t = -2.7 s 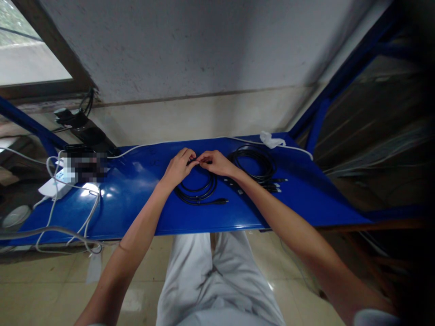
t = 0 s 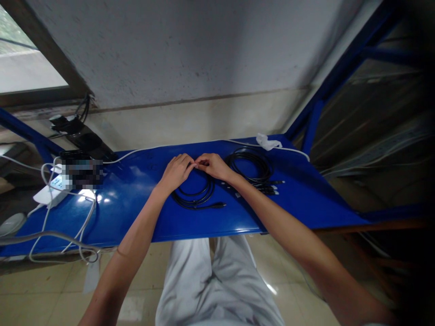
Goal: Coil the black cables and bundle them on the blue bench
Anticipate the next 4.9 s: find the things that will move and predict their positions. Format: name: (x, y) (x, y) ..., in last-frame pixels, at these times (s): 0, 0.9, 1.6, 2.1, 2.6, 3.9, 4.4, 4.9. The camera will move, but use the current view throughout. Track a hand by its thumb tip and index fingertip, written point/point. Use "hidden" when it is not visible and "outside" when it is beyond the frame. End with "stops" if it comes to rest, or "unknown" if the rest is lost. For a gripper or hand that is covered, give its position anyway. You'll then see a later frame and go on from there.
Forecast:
coiled black cable: (249, 168) (249, 168) (249, 168) (249, 168) (245, 169) (225, 98) (190, 145) (190, 151)
left hand: (196, 165)/(194, 165) (194, 165)/(196, 164) (193, 165)/(195, 167) (180, 151)/(181, 152) (150, 153)/(153, 149) (90, 163)/(83, 160) (73, 178)/(69, 178) (70, 179)/(64, 177)
right hand: (195, 166)/(194, 166) (194, 167)/(194, 164) (196, 163)/(194, 158) (255, 190)/(253, 178) (258, 184)/(258, 180) (223, 137)/(223, 131) (193, 164)/(192, 166) (193, 171)/(192, 172)

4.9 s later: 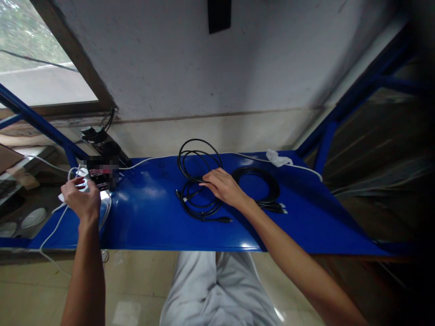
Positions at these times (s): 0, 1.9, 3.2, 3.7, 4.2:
coiled black cable: (200, 163) (197, 174) (197, 182) (197, 183) (196, 178)
black smartphone: (98, 176) (100, 166) (98, 168) (100, 178) hidden
left hand: (91, 182)/(86, 180) (118, 164)/(96, 157) (110, 163)/(88, 156) (153, 165)/(152, 162) unknown
right hand: (203, 185)/(202, 185) (200, 189)/(204, 190) (199, 199)/(201, 195) (197, 201)/(203, 196) (195, 194)/(201, 190)

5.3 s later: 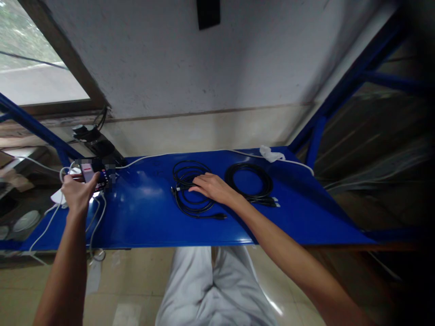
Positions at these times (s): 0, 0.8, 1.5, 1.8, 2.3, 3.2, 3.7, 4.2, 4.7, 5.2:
coiled black cable: (192, 177) (196, 167) (200, 161) (197, 164) (199, 163) (200, 158) (197, 164) (199, 161) (198, 163) (197, 165)
right hand: (189, 191)/(196, 189) (195, 181)/(199, 179) (202, 173)/(204, 172) (199, 176)/(202, 176) (204, 171)/(205, 172) (204, 172)/(204, 170) (195, 182)/(198, 180) stops

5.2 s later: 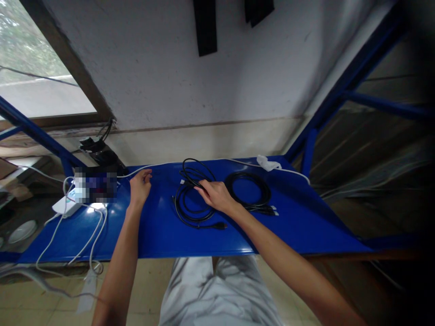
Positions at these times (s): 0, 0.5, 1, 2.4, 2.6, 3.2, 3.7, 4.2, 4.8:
coiled black cable: (198, 175) (198, 176) (199, 183) (201, 184) (200, 180) (187, 163) (195, 170) (198, 171) (198, 173)
left hand: (149, 176)/(153, 171) (148, 174)/(151, 171) (198, 169)/(199, 166) (206, 189)/(204, 190) (206, 190)/(203, 192) (190, 171)/(192, 171) (199, 178)/(202, 175) stops
right hand: (197, 189)/(200, 188) (196, 189)/(198, 187) (194, 195)/(197, 193) (207, 177)/(206, 177) (208, 179)/(206, 179) (205, 177)/(204, 181) (204, 176)/(203, 181) (203, 178)/(201, 180) (202, 178)/(202, 177)

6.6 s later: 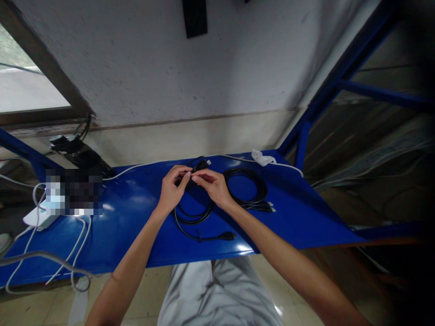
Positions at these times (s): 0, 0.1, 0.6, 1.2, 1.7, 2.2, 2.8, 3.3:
coiled black cable: (192, 170) (191, 171) (193, 173) (191, 174) (185, 178) (187, 198) (193, 196) (197, 194)
left hand: (191, 174)/(192, 170) (191, 174)/(192, 171) (193, 179)/(197, 174) (190, 181)/(197, 176) (185, 201)/(196, 198) (192, 218)/(200, 215) (203, 218)/(208, 208) (200, 198)/(201, 188)
right hand: (193, 179)/(192, 175) (193, 178)/(193, 175) (194, 177)/(198, 173) (196, 178)/(197, 173) (210, 245)/(202, 227) (214, 209)/(216, 208) (244, 202)/(241, 199) (255, 188)/(257, 185)

